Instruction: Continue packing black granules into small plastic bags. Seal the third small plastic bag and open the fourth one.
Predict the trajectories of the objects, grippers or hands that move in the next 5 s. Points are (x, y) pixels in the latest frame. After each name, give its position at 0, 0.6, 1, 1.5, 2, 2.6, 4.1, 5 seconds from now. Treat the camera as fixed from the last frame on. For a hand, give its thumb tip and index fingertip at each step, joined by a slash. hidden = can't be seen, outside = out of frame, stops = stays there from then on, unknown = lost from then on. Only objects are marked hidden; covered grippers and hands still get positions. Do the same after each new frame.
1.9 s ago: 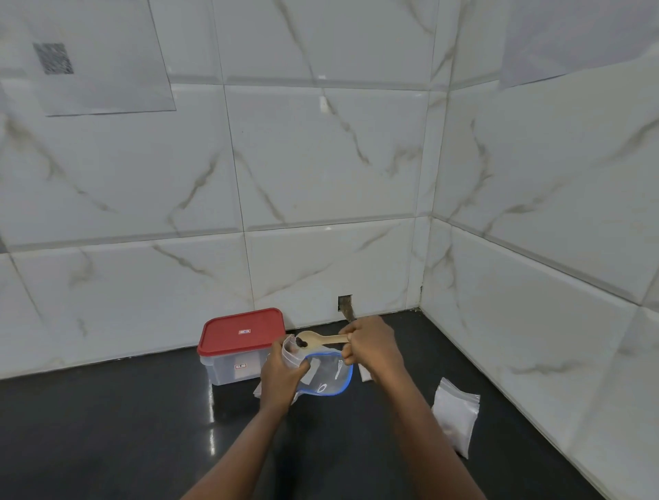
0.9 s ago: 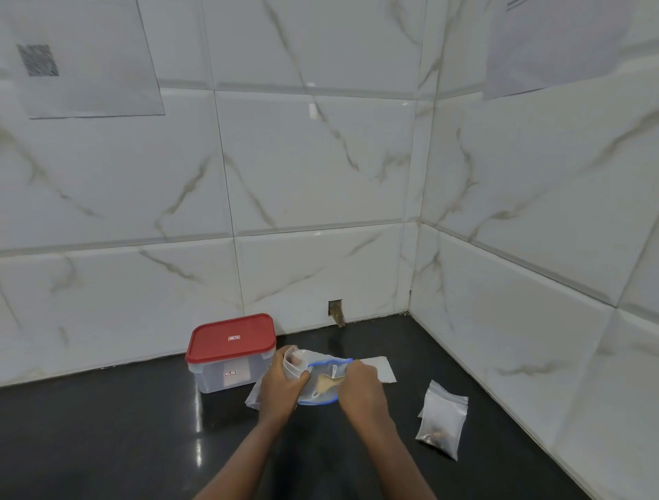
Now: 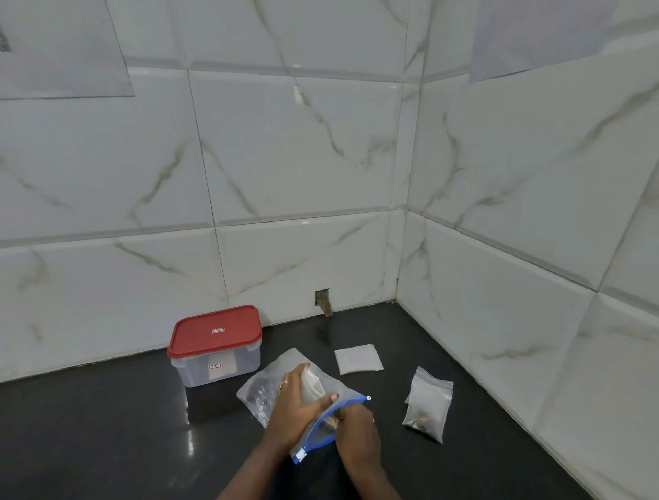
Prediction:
wooden spoon: (332, 421) (302, 402) stops
small plastic bag with granules: (311, 385) (353, 394) (358, 409) (362, 410) (361, 410) (372, 418) (417, 430) (432, 431)
small clear plastic bag: (358, 359) (358, 359) (358, 359) (358, 359) (358, 359) (358, 359) (358, 359) (396, 290)
left hand: (336, 393)/(311, 362) (340, 369)/(344, 366) (344, 381)/(346, 380) (348, 383)/(350, 386) (354, 387)/(355, 391) (360, 388)/(367, 395) (391, 369)/(389, 358) (356, 339)/(355, 339)
right hand: (344, 415)/(336, 414) (362, 373)/(357, 374) (377, 391)/(376, 391) (381, 394)/(374, 392) (368, 391)/(365, 391) (375, 397)/(375, 397) (435, 387)/(432, 382) (379, 346)/(380, 347)

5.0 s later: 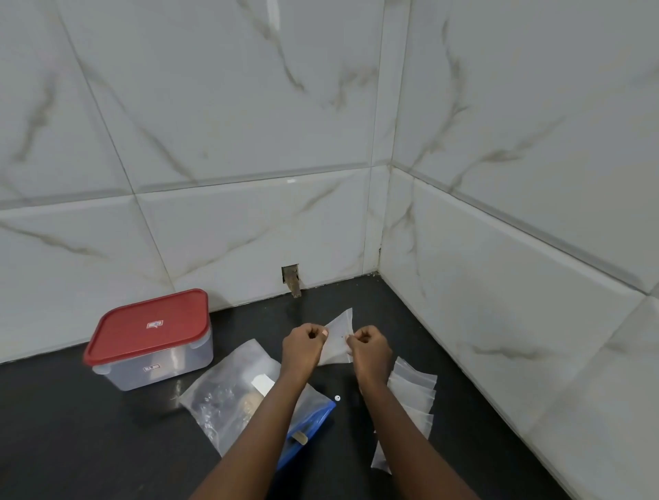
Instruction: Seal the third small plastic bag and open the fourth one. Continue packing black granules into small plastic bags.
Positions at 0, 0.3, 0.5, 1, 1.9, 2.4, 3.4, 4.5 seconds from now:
small clear plastic bag: (337, 338) (317, 350) (296, 361) (271, 404) (273, 376) (274, 389) (276, 411) (218, 372)
left hand: (322, 331)/(323, 330) (322, 338)/(323, 351) (308, 357)/(311, 376) (270, 399)/(275, 411) (260, 387)/(265, 407) (271, 399)/(261, 418) (290, 430)/(278, 386) (224, 379)/(215, 352)
right hand: (351, 337)/(352, 339) (323, 357)/(331, 354) (308, 374)/(313, 372) (272, 402)/(282, 397) (286, 373)/(277, 376) (277, 394)/(270, 374) (285, 400)/(282, 391) (233, 402)/(241, 385)

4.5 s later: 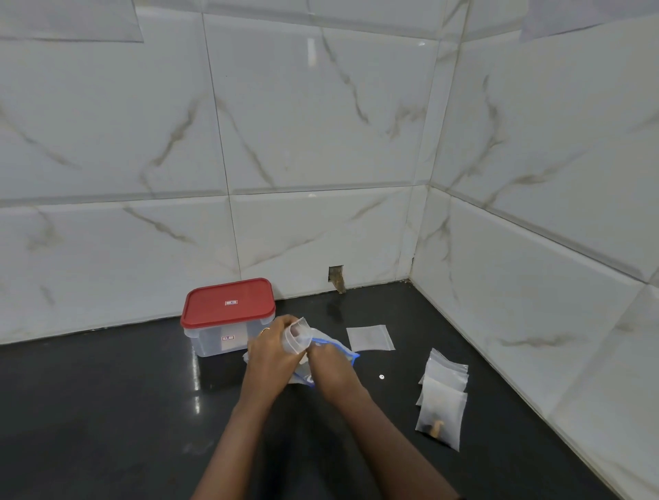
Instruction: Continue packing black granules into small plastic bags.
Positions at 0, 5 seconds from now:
large plastic bag with blue zipper: (311, 359) (320, 331)
small clear plastic bag: (297, 336) (298, 310)
left hand: (304, 340)/(296, 320) (308, 313)/(299, 298)
right hand: (303, 364)/(307, 354) (322, 336)/(315, 334)

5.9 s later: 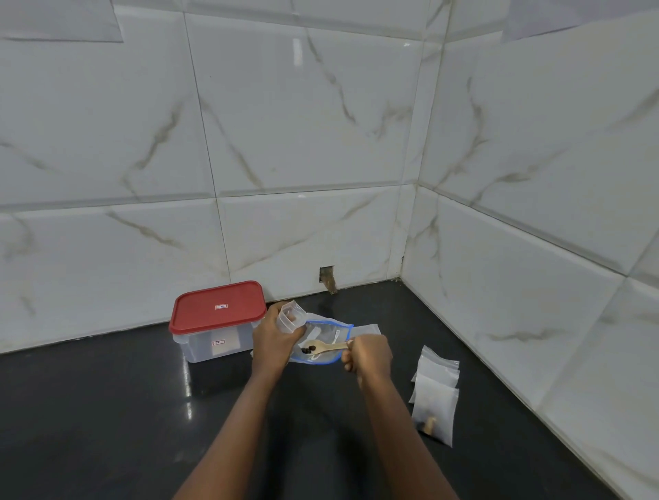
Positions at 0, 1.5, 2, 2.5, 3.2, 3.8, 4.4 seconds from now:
wooden spoon: (323, 347) (305, 338) hidden hidden hidden hidden hidden
large plastic bag with blue zipper: (321, 338) (300, 339) (313, 333) (313, 327) (306, 330) (311, 331) (304, 331)
small clear plastic bag: (291, 316) (275, 317) (283, 312) (281, 307) (277, 311) (279, 312) (272, 311)
left hand: (306, 327)/(294, 308) (290, 327)/(281, 305) (294, 317)/(291, 304) (295, 309)/(288, 296) (290, 313)/(283, 299) (290, 317)/(288, 302) (284, 313)/(279, 300)
right hand: (356, 349)/(348, 349) (325, 328)/(321, 330) (306, 328)/(304, 322) (297, 326)/(292, 327) (293, 328)/(284, 326) (304, 328)/(288, 323) (300, 332)/(290, 329)

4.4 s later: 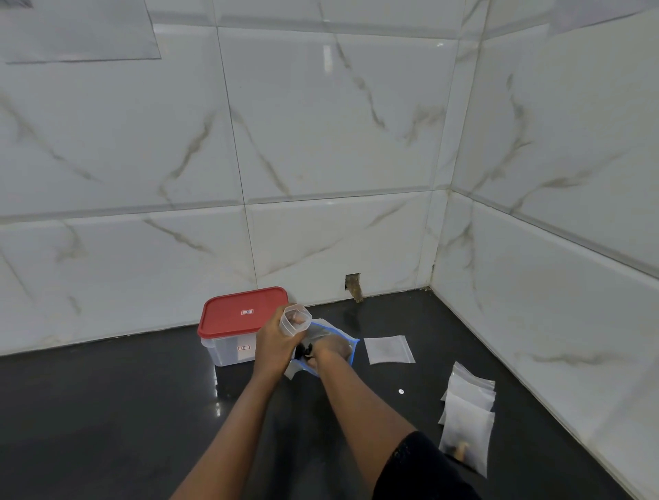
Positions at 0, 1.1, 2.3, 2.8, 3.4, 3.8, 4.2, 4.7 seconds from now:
wooden spoon: hidden hidden (335, 339) (359, 316) (328, 310) (346, 324) hidden hidden
large plastic bag with blue zipper: (327, 342) (325, 343) (336, 334) (337, 340) (334, 345) (335, 343) (338, 334) (345, 325)
small clear plastic bag: (295, 320) (295, 321) (304, 315) (305, 319) (306, 322) (305, 320) (307, 324) (319, 323)
left hand: (308, 322)/(303, 308) (307, 322)/(301, 309) (320, 322)/(307, 301) (324, 328)/(304, 305) (326, 334)/(306, 307) (319, 332)/(308, 307) (318, 332)/(316, 316) (322, 341)/(324, 307)
right hand: (324, 342)/(314, 339) (314, 338)/(311, 339) (361, 342)/(351, 336) (403, 320)/(385, 321) (358, 302)/(346, 297) (374, 305)/(364, 301) (326, 346)/(324, 346) (340, 332)/(334, 338)

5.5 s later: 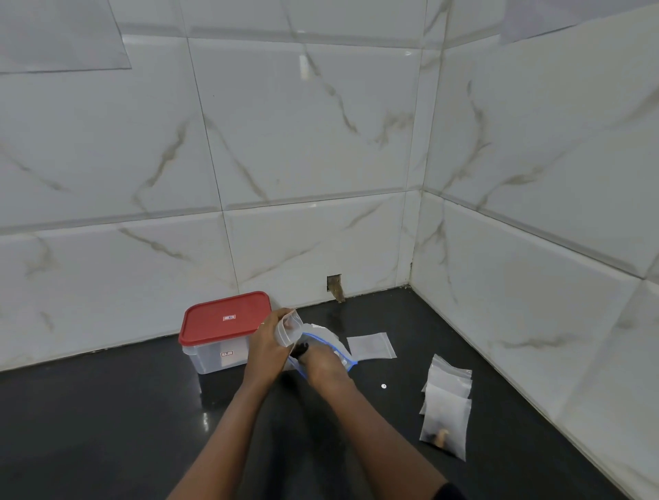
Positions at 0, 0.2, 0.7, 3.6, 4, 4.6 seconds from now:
large plastic bag with blue zipper: (322, 342) (326, 341) (322, 345) (312, 333) (313, 335) (323, 335)
left hand: (296, 332)/(296, 313) (302, 337)/(297, 315) (300, 336)/(296, 319) (290, 334)/(281, 314) (291, 334)/(282, 317) (295, 327)/(287, 313)
right hand: (302, 353)/(310, 365) (316, 346)/(314, 341) (316, 345)/(312, 343) unknown

